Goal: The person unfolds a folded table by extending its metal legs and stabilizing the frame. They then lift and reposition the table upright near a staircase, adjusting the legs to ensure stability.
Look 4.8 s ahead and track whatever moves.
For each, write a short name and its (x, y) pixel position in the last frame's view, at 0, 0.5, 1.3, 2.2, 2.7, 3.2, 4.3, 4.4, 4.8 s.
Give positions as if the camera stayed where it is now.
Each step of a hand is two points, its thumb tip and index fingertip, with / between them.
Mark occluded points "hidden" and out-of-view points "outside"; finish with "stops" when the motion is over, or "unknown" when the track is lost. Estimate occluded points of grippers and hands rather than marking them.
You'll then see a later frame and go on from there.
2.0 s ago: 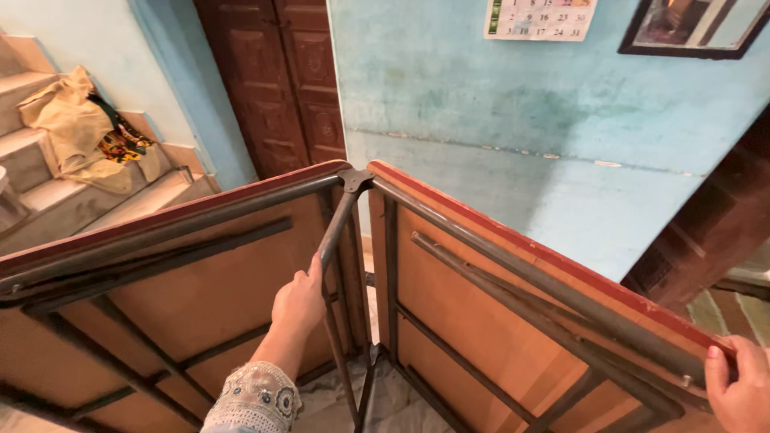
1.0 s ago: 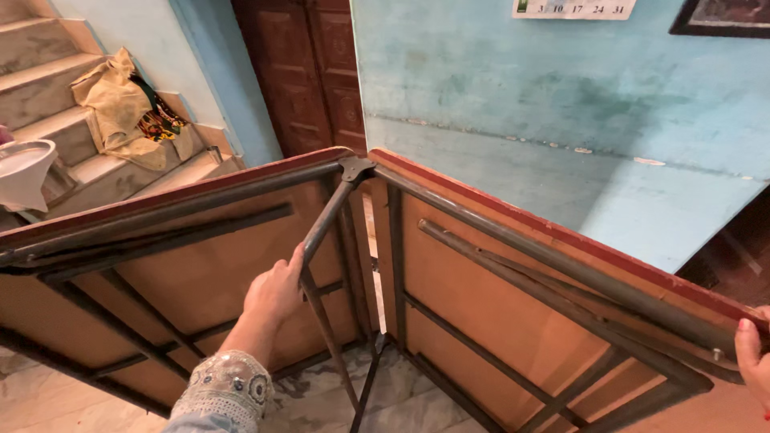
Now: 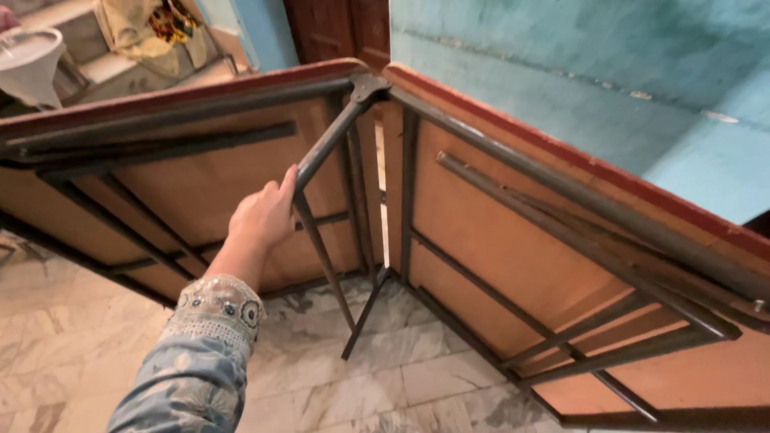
brown folding table with metal legs: (383, 202) (366, 191) (375, 176) (398, 165) (401, 160) (404, 156) (409, 147) (412, 147) (415, 145)
left hand: (288, 211)/(294, 164) (298, 206)/(294, 161) (301, 185)/(279, 182) (302, 188)/(281, 186) (297, 189)/(277, 185) (293, 190)/(273, 184) (291, 184)/(272, 176) stops
right hand: (724, 272)/(733, 271) (624, 197)/(642, 191) (509, 147)/(531, 147) (517, 163)/(540, 140) (524, 170)/(547, 143) (528, 171)/(551, 143) (546, 158)/(572, 137) (548, 160)/(574, 138) (552, 159)/(577, 133)

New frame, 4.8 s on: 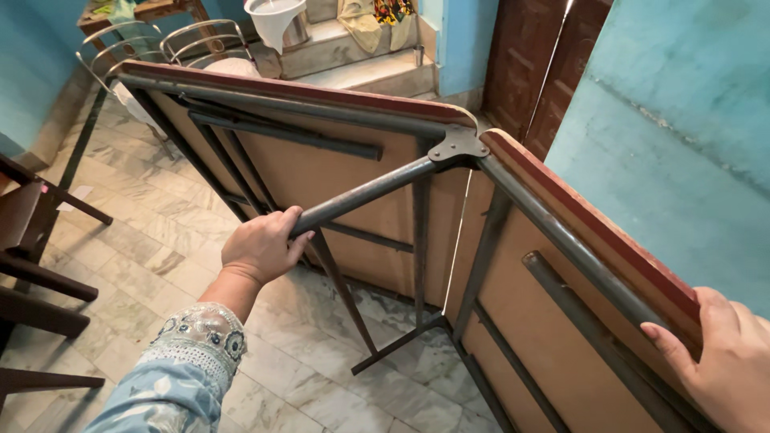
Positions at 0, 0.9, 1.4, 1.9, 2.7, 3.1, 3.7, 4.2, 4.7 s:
brown folding table with metal legs: (460, 238) (434, 248) (412, 256) (387, 268) (382, 258) (330, 134) (275, 88) (256, 91) (265, 115)
left hand: (310, 233)/(298, 216) (307, 233)/(293, 217) (320, 232)/(304, 219) (342, 248)/(327, 232) (324, 257)/(321, 227) (279, 160)/(256, 136) (154, 158)/(138, 144) (60, 166)/(51, 156) (41, 162)/(35, 151)
right hand: (646, 318)/(698, 296) (643, 309)/(687, 305) (646, 307)/(669, 306) (526, 265)/(546, 245) (301, 205)/(317, 225) (235, 116)/(255, 126) (271, 95)/(287, 92) (274, 82)/(296, 84) (282, 105)/(297, 93)

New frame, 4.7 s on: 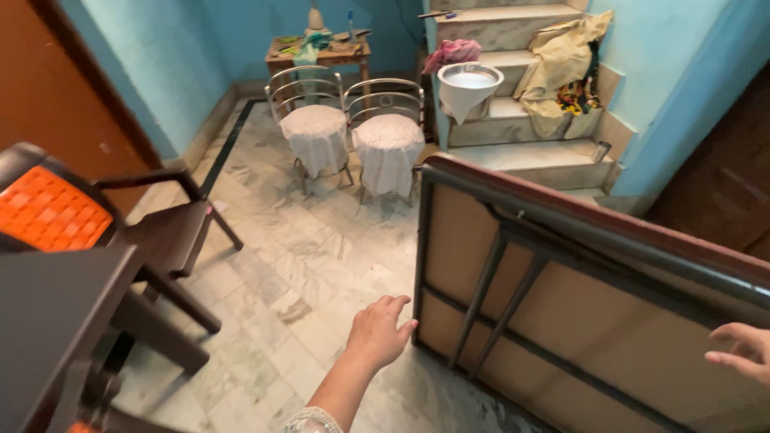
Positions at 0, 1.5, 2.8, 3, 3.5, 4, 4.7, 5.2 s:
brown folding table with metal legs: (626, 331) outside outside outside outside outside outside outside
left hand: (414, 323)/(406, 299) outside/(743, 425) outside outside outside outside outside outside
right hand: (688, 351)/(700, 334) outside outside outside outside outside outside outside

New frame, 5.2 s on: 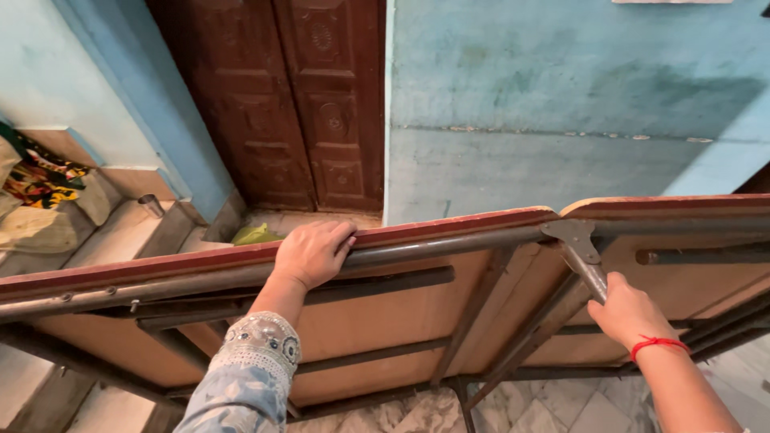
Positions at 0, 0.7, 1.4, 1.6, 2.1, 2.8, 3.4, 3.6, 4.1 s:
brown folding table with metal legs: (505, 313) (511, 313) (518, 315) (517, 319) (521, 320) (522, 330) (508, 339) (499, 345) (490, 370)
left hand: (352, 237)/(348, 234) (349, 240)/(347, 232) (349, 240)/(345, 231) (346, 242)/(343, 234) (344, 248)/(341, 240) (344, 253)/(341, 243) (344, 260)/(339, 251) (344, 261)/(338, 250) (332, 277)/(329, 255)
right hand: (592, 302)/(612, 292) (594, 301)/(613, 292) (590, 300)/(607, 290) (590, 300)/(606, 289) (593, 304)/(608, 294) (588, 315)/(605, 304) (580, 321)/(614, 288) (605, 375)/(639, 342) outside

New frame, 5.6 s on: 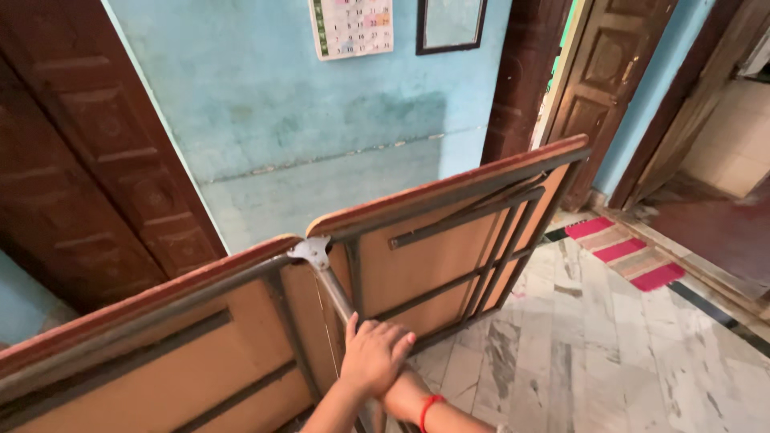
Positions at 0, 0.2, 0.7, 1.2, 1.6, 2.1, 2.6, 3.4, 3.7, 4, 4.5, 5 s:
brown folding table with metal legs: (325, 343) (335, 331) (360, 298) (366, 304) (356, 310) (361, 316) (387, 295) (438, 269) (430, 271) (427, 272) (424, 293) (422, 305)
left hand: (410, 339)/(406, 333) (420, 335)/(414, 330) (437, 308)/(424, 308) (432, 304)/(412, 307) (424, 299)/(406, 307) (418, 306)/(408, 310) (429, 302)/(413, 290) (445, 298)/(422, 265) (447, 298)/(419, 264) (445, 300)/(418, 265) (451, 320)/(424, 286) (449, 344)/(419, 308)
right hand: (376, 382)/(364, 368) (374, 374)/(362, 358) (379, 364)/(364, 352) (370, 368)/(353, 357) (366, 363)/(351, 350) (369, 370)/(351, 357) (409, 383)/(385, 359) (458, 270)/(451, 261) (453, 274)/(445, 265) (452, 263)/(444, 253) (440, 255)/(429, 235) (437, 262)/(428, 244)

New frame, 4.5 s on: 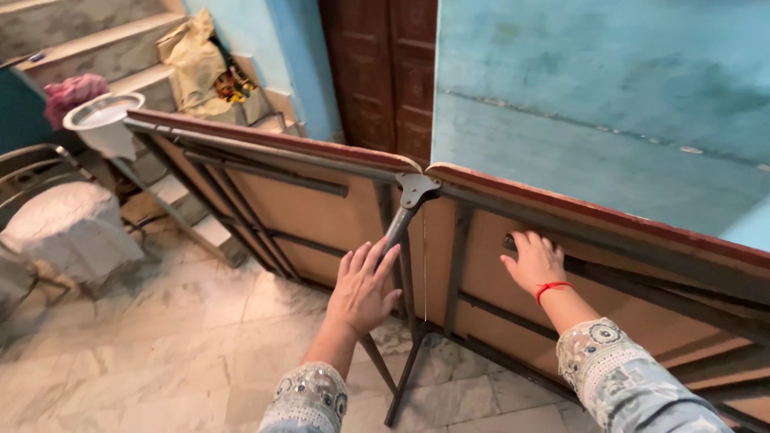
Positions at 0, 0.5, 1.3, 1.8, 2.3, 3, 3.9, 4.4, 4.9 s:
brown folding table with metal legs: (425, 262) (417, 271) (417, 277) (420, 266) (437, 254) (428, 259) (403, 248) (396, 251) (394, 248)
left hand: (397, 295)/(395, 245) (375, 307)/(373, 255) (372, 301)/(371, 251) (373, 293)/(370, 242) (373, 280)/(372, 229) (374, 293)/(368, 236) (375, 294)/(367, 238) (368, 288)/(363, 239) (361, 282)/(363, 240)
right hand: (503, 259)/(515, 233) (499, 263)/(512, 242) (484, 290)/(506, 282) (475, 310)/(505, 306) (475, 325)/(503, 322) (476, 335)/(501, 335) (473, 305)/(499, 307) (470, 309)/(498, 312) (472, 317)/(498, 318)

